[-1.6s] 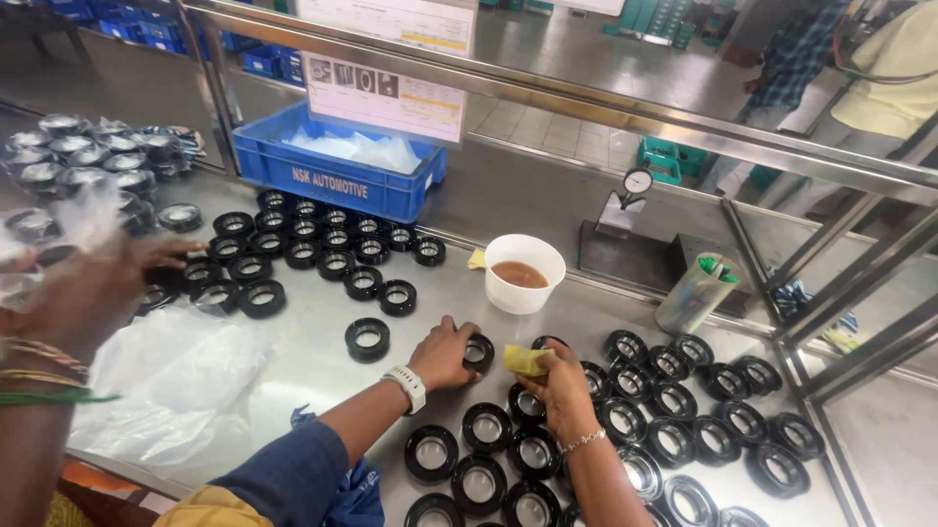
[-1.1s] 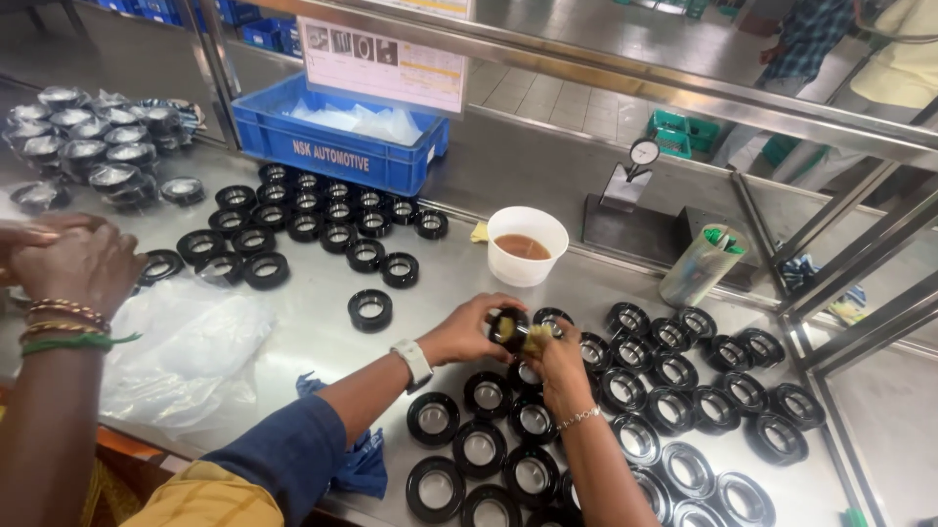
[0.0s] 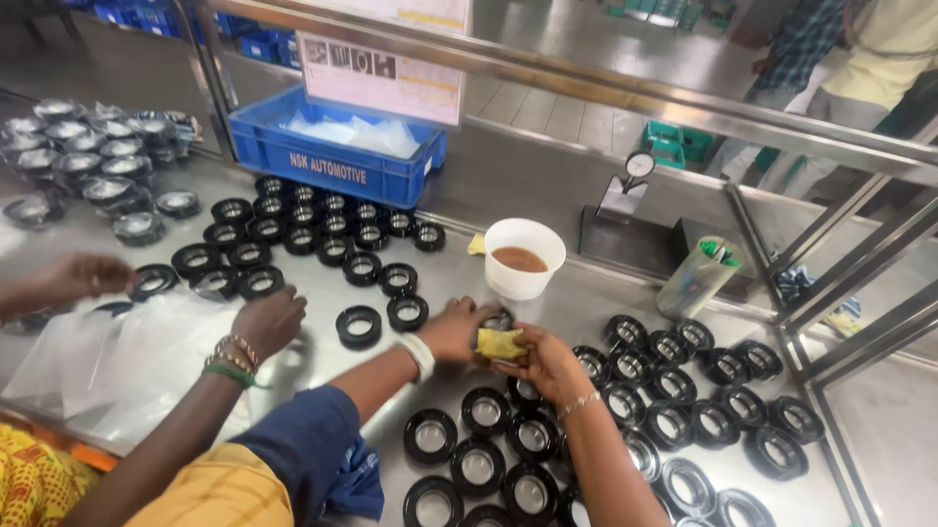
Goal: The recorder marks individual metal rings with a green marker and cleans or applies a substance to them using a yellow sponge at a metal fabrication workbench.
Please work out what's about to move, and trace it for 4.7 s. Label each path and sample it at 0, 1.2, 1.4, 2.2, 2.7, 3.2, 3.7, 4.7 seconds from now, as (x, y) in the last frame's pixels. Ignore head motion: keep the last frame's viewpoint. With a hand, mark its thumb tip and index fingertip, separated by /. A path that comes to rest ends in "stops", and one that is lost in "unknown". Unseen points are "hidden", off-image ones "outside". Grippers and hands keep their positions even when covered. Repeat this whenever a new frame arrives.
yellow sponge: (500, 344) (511, 317) (523, 335) (550, 343) (544, 335) (543, 332) (550, 348) (603, 342)
black metal ring: (495, 319) (518, 328) (489, 307) (423, 312) stops
black metal ring: hidden hidden hidden (535, 320) (526, 321) (530, 309) (454, 306) (454, 306)
black metal ring: hidden hidden hidden hidden hidden hidden (539, 330) (570, 320)
left hand: (475, 354)/(493, 301) (529, 316)/(529, 318) (511, 319)/(493, 300) (529, 353)/(542, 317) (544, 342)/(534, 319) (534, 318)/(530, 313) (529, 358)/(529, 303) (579, 347)/(581, 317)
right hand: (521, 335)/(510, 327) (538, 334)/(542, 313) (540, 338)/(554, 319) (560, 339)/(564, 325) (554, 335)/(545, 319) (551, 327)/(556, 309) (569, 339)/(559, 333) (618, 342)/(632, 330)

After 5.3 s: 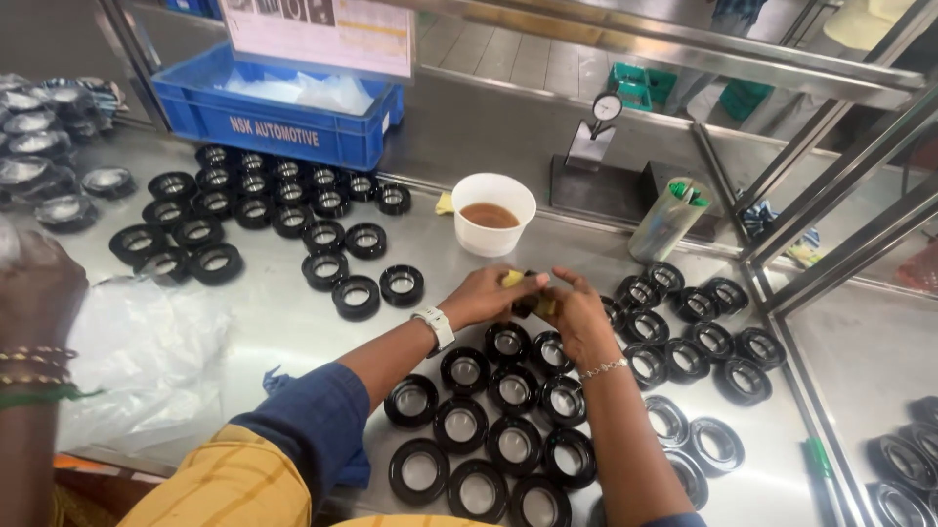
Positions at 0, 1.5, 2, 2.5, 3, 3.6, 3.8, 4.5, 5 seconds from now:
yellow sponge: (539, 299) (537, 304) (533, 289) (490, 348) (543, 308) (533, 318) (528, 321) (495, 358) (550, 343)
black metal ring: (525, 296) (384, 316) stops
black metal ring: hidden (509, 295) (519, 280) (430, 269) (400, 269) stops
black metal ring: hidden hidden hidden (507, 332) (489, 291) (513, 304) (514, 310) (403, 306) (403, 306)
black metal ring: hidden hidden hidden hidden hidden hidden hidden (526, 346) (529, 322)
left hand: (543, 298)/(536, 283) (529, 279)/(525, 282) (534, 303)/(520, 263) (446, 295)/(442, 256) (493, 321)/(500, 278) (531, 311)/(511, 295) (528, 301)/(515, 302) (470, 324)/(476, 283) (529, 346)/(537, 305)
right hand: (551, 289)/(552, 270) (547, 297)/(551, 281) (544, 293)/(541, 280) (511, 335)/(500, 333) (555, 305)/(561, 295) (538, 304)/(533, 289) (535, 303)/(529, 289) (518, 355)/(512, 345) (564, 335)/(573, 317)

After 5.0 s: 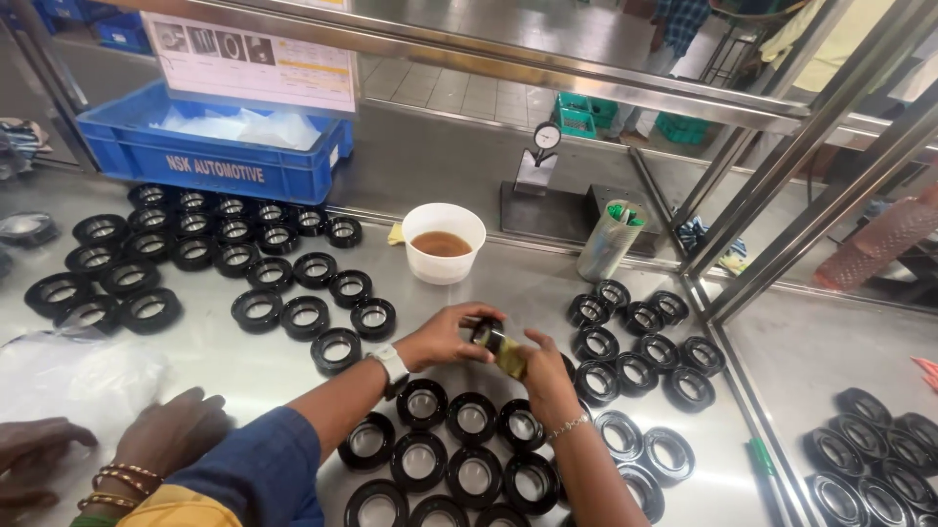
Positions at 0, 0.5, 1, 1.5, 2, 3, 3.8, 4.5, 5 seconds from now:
yellow sponge: (510, 356) (503, 332) (537, 311) (466, 333) (482, 335) (478, 326) (494, 325) stops
black metal ring: (488, 335) (488, 320) (394, 307) (332, 273) stops
black metal ring: hidden (587, 298) (580, 301) (425, 323) (454, 311) (469, 314) (351, 305) stops
black metal ring: hidden hidden hidden hidden hidden hidden (454, 312) (479, 314) (477, 313)
left hand: (488, 358)/(495, 319) (493, 326)/(481, 326) (410, 329)/(408, 298) (401, 336)/(417, 288) (465, 337)/(462, 298) (483, 305)/(480, 307) (472, 344)/(465, 291) (492, 343)/(493, 298) (494, 302)/(485, 305)
right hand: (522, 347)/(530, 330) (509, 323)/(507, 306) (549, 303)/(540, 306) (477, 323)/(465, 312) (493, 329)/(489, 320) (497, 316)/(496, 298) (507, 315)/(500, 305) (505, 312)/(502, 296) (498, 311)/(498, 292)

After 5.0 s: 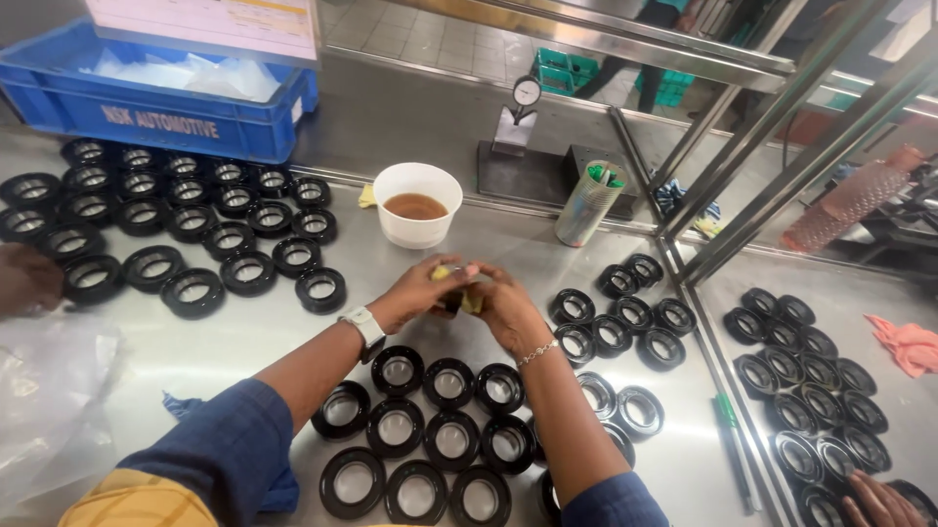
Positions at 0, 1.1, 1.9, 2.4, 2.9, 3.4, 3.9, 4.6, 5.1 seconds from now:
yellow sponge: (467, 296) (491, 303) (483, 304) (575, 267) (478, 293) (488, 298) (475, 304) (482, 278) (439, 237)
black metal ring: (451, 288) (232, 308) stops
black metal ring: hidden (460, 285) (470, 297) (407, 302) (284, 279) (289, 292) stops
black metal ring: hidden hidden (619, 280) (626, 272) (505, 268) (438, 281) (460, 306) (398, 293) (368, 285)
left hand: (471, 274)/(462, 276) (473, 289)/(468, 268) (483, 323)/(478, 280) (423, 322)/(419, 287) (369, 284)/(370, 254) (451, 301)/(445, 264) (478, 332)/(473, 289) (424, 304)/(404, 279) (383, 313)/(376, 285)
right hand: (476, 282)/(476, 262) (498, 293)/(506, 276) (493, 290)/(491, 269) (582, 260)/(601, 251) (498, 274)/(495, 274) (500, 288)/(510, 273) (491, 296)/(483, 276) (492, 275)/(490, 261) (421, 219)/(421, 207)

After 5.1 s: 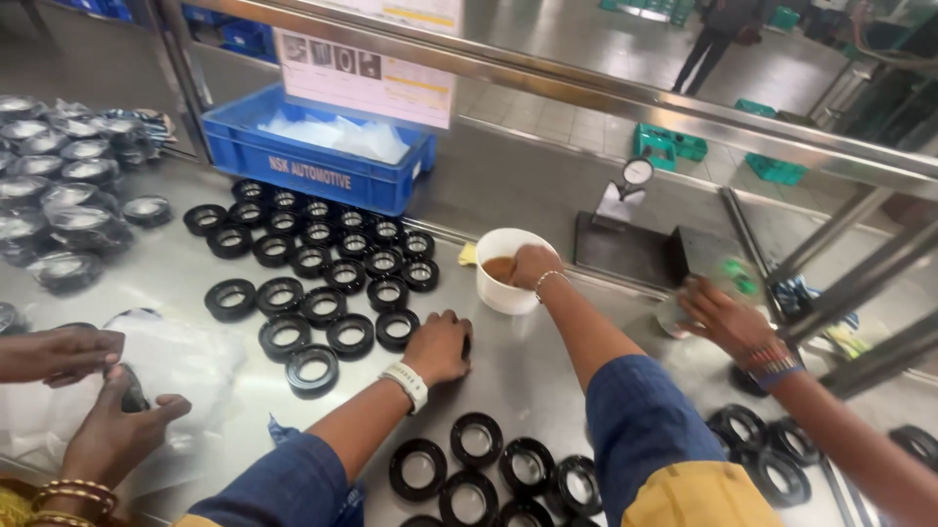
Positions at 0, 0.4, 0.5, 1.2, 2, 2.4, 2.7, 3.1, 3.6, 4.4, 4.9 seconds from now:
yellow sponge: (530, 300) (501, 266) (506, 266) (566, 263) (682, 461) (617, 432) (604, 425) (599, 434) (626, 433) (590, 415) (590, 408)
black metal ring: (463, 340) (466, 345) (465, 344) (431, 361) stops
black metal ring: hidden hidden hidden (611, 416) (621, 427) (632, 427) (612, 429) (590, 428) (477, 360) (379, 309) (379, 309)
left hand: (468, 367)/(465, 338) (474, 366)/(469, 337) (475, 365)/(469, 336) (589, 432)/(596, 385) (612, 453)/(622, 404) (621, 454)/(625, 399) (609, 474)/(616, 399) (600, 424)/(581, 407) (486, 389)/(488, 343) (598, 446)/(614, 395) (590, 394)/(577, 392)
right hand: (512, 280)/(513, 269) (505, 264)/(513, 266) (498, 268)/(508, 267) (580, 261)/(575, 251) (698, 465)/(693, 438) (632, 426)/(636, 400) (624, 419)/(623, 387) (610, 421)/(603, 391) (648, 439)/(645, 432) (614, 418)/(612, 392) (608, 402)/(600, 375)

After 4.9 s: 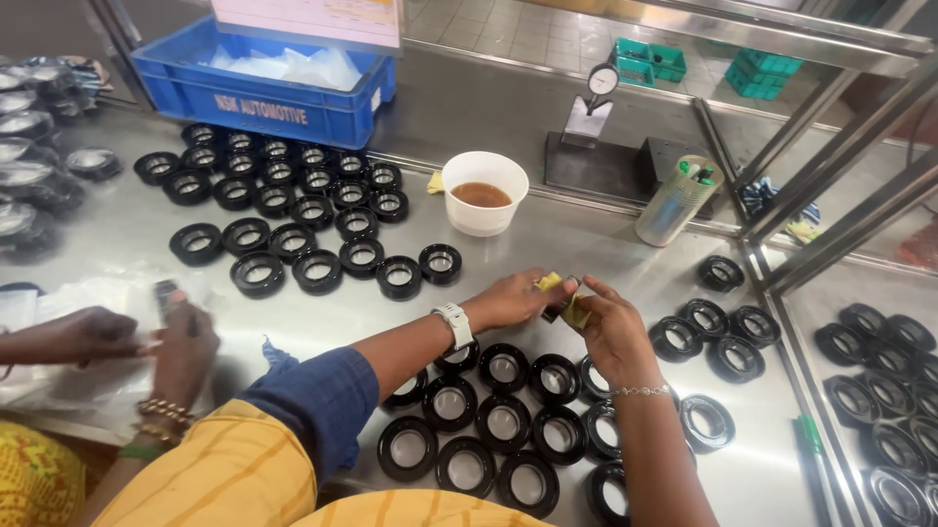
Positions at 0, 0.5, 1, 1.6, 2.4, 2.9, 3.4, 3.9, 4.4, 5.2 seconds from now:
yellow sponge: (570, 306) (591, 334) (572, 348) (546, 292) (529, 289) (537, 290) (540, 322) (603, 346) (585, 349) (546, 347)
black metal ring: (558, 299) (451, 282) (404, 248) stops
black metal ring: hidden (446, 353) (446, 353) (453, 333) (501, 310) (507, 309) (478, 310) (421, 273) stops
black metal ring: hidden (491, 380) (491, 380) (491, 380) (491, 380) (491, 380) (491, 380) (491, 380) (521, 390) (536, 352)
left hand: (567, 289)/(558, 293) (466, 307)/(466, 274) (448, 323)/(458, 282) (461, 364)/(460, 321) (520, 327)/(522, 287) (526, 341)/(524, 282) (503, 332)/(490, 289) (485, 380)/(491, 322) (529, 416)/(526, 367) (551, 365)/(541, 336)
right hand: (585, 298)/(579, 278) (611, 334)/(613, 304) (599, 347)/(589, 318) (566, 294)/(557, 279) (581, 259)/(576, 243) (572, 289)/(560, 277) (553, 323)/(560, 287) (623, 349)/(620, 320) (609, 350)/(605, 322) (571, 338)/(563, 311)

